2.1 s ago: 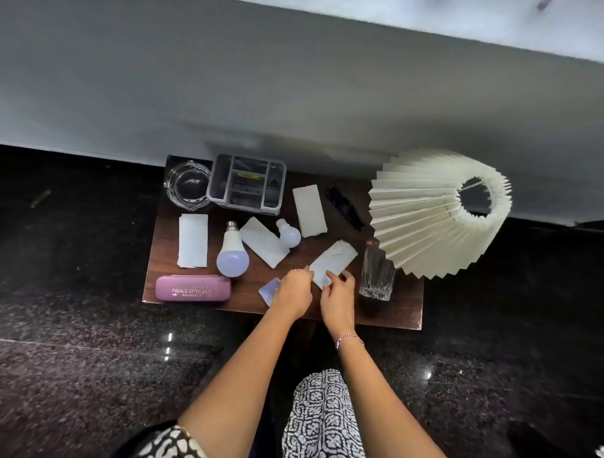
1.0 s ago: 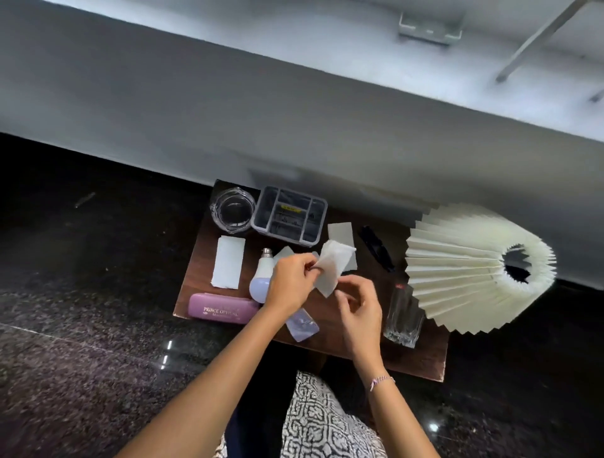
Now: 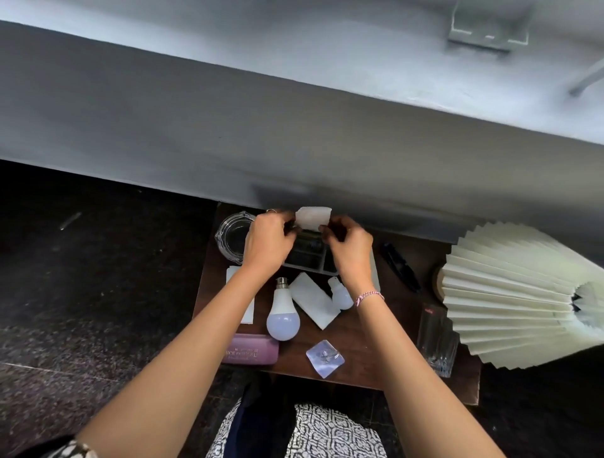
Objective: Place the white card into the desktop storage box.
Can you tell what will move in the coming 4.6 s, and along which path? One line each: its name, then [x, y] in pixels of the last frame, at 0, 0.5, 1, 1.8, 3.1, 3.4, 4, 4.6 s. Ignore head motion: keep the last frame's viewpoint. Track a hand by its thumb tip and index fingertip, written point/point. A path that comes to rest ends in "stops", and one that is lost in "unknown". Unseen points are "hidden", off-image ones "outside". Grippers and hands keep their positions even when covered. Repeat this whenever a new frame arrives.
folded white paper card: [313, 300] [313, 300] [313, 300] [308, 299] [304, 268] [309, 257] [315, 254] [307, 257]
left hand: [296, 228]/[298, 215] [296, 234]/[299, 216] [317, 305]/[320, 296] [316, 312]/[325, 314] [290, 269]/[292, 264] [295, 257]/[295, 248] [294, 253]/[298, 244] [294, 257]/[300, 243]
right hand: [326, 229]/[326, 220] [335, 236]/[336, 229] [337, 304]/[328, 297] [322, 320]/[317, 307] [320, 277]/[333, 241] [319, 256]/[317, 239] [335, 255]/[325, 244] [323, 262]/[313, 249]

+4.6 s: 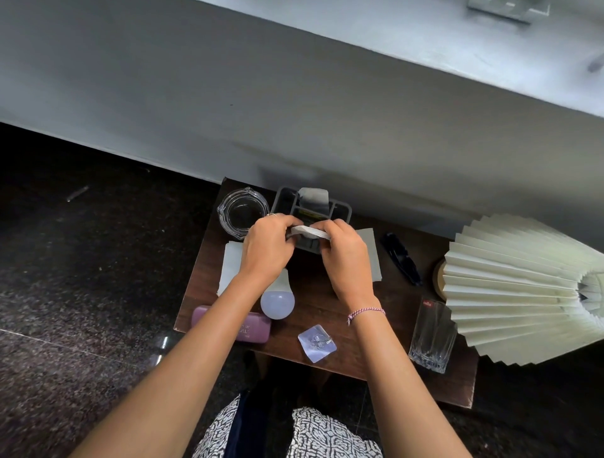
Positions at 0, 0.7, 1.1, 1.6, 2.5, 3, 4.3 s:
folded white paper card: [230, 265] [230, 265] [233, 266] [237, 266] [222, 262] [263, 212] [280, 216]
left hand: [295, 233]/[301, 219] [293, 235]/[294, 220] [248, 242]/[252, 232] [220, 258]/[224, 255] [226, 252]/[220, 228] [262, 211]/[256, 207] [265, 205]/[272, 196]
right hand: [324, 239]/[314, 225] [317, 244]/[315, 227] [287, 255]/[283, 247] [238, 279]/[239, 265] [233, 259]/[224, 249] [282, 225]/[277, 223] [322, 217]/[313, 198]

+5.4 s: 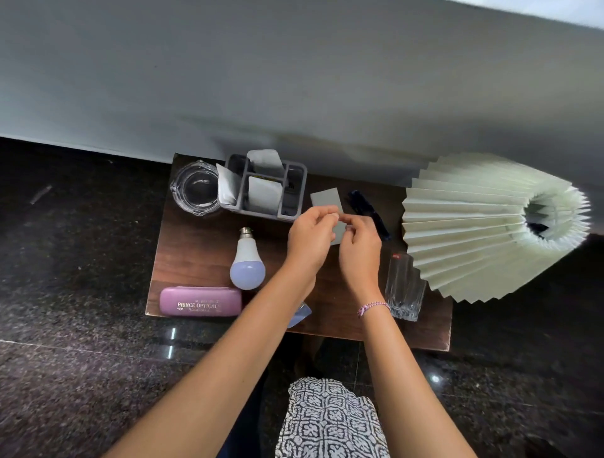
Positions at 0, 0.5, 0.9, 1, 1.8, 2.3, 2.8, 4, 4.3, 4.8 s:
folded white paper card: [328, 206] [329, 206] [328, 207] [332, 207] [304, 172] [305, 184] [300, 183] [295, 181] [293, 177] [293, 185]
left hand: [332, 215]/[339, 206] [333, 204]/[329, 205] [328, 201]/[327, 204] [326, 202]/[330, 205] [297, 171]/[291, 167] [299, 199]/[303, 179] [307, 199]/[294, 176] [289, 186]/[294, 181] [289, 185]/[294, 180] [251, 181]/[264, 162]
right hand: [352, 226]/[339, 216] [336, 224]/[332, 210] [336, 222]/[337, 208] [338, 221]/[337, 208] [326, 192]/[325, 171] [327, 156]/[316, 171] [314, 157]/[288, 181] [302, 161]/[288, 175] [305, 163]/[293, 178] [299, 180]/[296, 171]

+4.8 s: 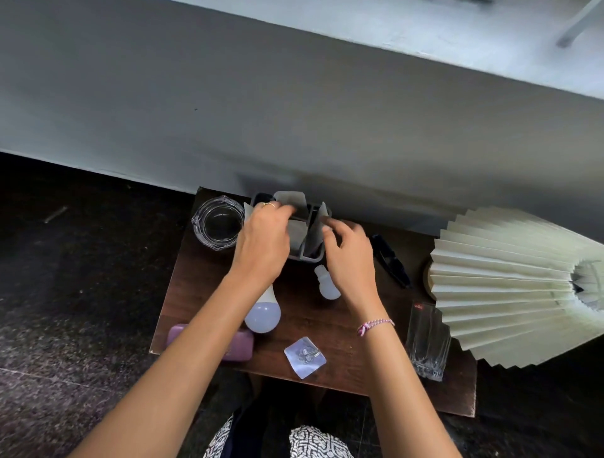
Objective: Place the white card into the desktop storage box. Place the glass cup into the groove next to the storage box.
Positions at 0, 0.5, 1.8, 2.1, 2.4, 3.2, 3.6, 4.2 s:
clear drinking glass: [428, 343] [428, 343] [428, 343] [428, 343] [428, 343] [428, 343] [430, 346] [392, 352]
left hand: [279, 222]/[293, 203] [275, 246]/[281, 242] [292, 264]/[285, 227] [316, 273]/[313, 248] [341, 290]/[348, 273] [411, 328]/[403, 325] [423, 314]/[417, 321] [358, 317]/[373, 347]
right hand: [328, 224]/[324, 214] [308, 248]/[315, 230] [317, 260]/[319, 239] [335, 269]/[334, 249] [366, 288]/[363, 269] [436, 366]/[453, 349] [425, 341]/[447, 340] [389, 361]/[409, 338]

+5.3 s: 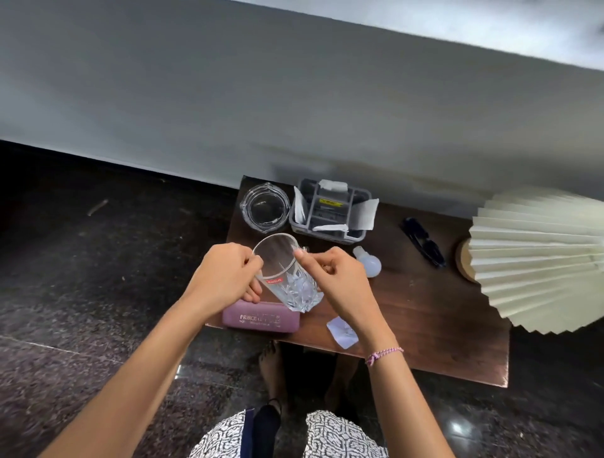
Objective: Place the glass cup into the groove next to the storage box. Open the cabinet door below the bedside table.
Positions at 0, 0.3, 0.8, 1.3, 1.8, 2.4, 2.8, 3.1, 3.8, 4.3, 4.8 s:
clear drinking glass: [288, 273] [272, 246] [262, 207] [267, 199] [268, 200] [260, 194] stops
left hand: [254, 258]/[258, 278] [243, 228]/[244, 251] [236, 204]/[239, 217] [247, 193]/[243, 205] [248, 193]/[244, 206] [226, 226]/[235, 232] [281, 304]/[295, 303] [319, 353]/[335, 355] [335, 353]/[333, 360] [329, 380]/[310, 374] [333, 370]/[300, 369]
right hand: [294, 249]/[290, 267] [276, 225]/[286, 236] [274, 199]/[271, 190] [285, 197]/[286, 195] [281, 195]/[284, 196] [301, 238]/[293, 214] [382, 323]/[369, 304] [407, 363]/[394, 345] [360, 366]/[358, 355] [380, 377]/[363, 372] [368, 371]/[393, 382]

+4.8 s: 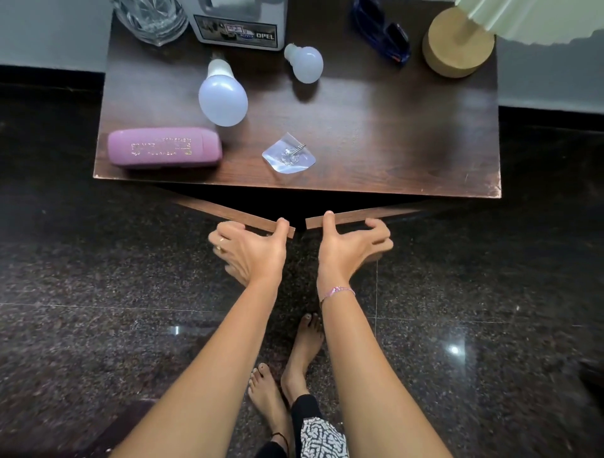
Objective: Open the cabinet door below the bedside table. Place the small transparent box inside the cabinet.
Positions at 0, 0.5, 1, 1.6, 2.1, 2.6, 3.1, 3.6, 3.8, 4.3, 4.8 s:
brown wooden cabinet door: [231, 214] [223, 210] [216, 217] [193, 233] [168, 267] [158, 276] [156, 267] stops
brown wooden cabinet door: [363, 215] [375, 215] [377, 220] [408, 241] [412, 267] [438, 284] [443, 281] stops
left hand: [282, 219]/[240, 228] [285, 213]/[273, 230] [286, 221]/[280, 219] [271, 269]/[265, 252] [224, 321]/[223, 302] [198, 337]/[201, 315] [210, 338]/[217, 313] [257, 300]/[256, 263] [281, 257]/[276, 227] [264, 165]/[268, 153] [264, 150]/[267, 139]
right hand: [326, 213]/[360, 222] [325, 211]/[342, 223] [310, 222]/[319, 218] [317, 300]/[322, 279] [332, 308]/[341, 284] [368, 343]/[372, 308] [368, 330]/[367, 309] [329, 288]/[327, 275] [313, 232]/[305, 228] [320, 172]/[318, 164] [306, 159]/[314, 153]

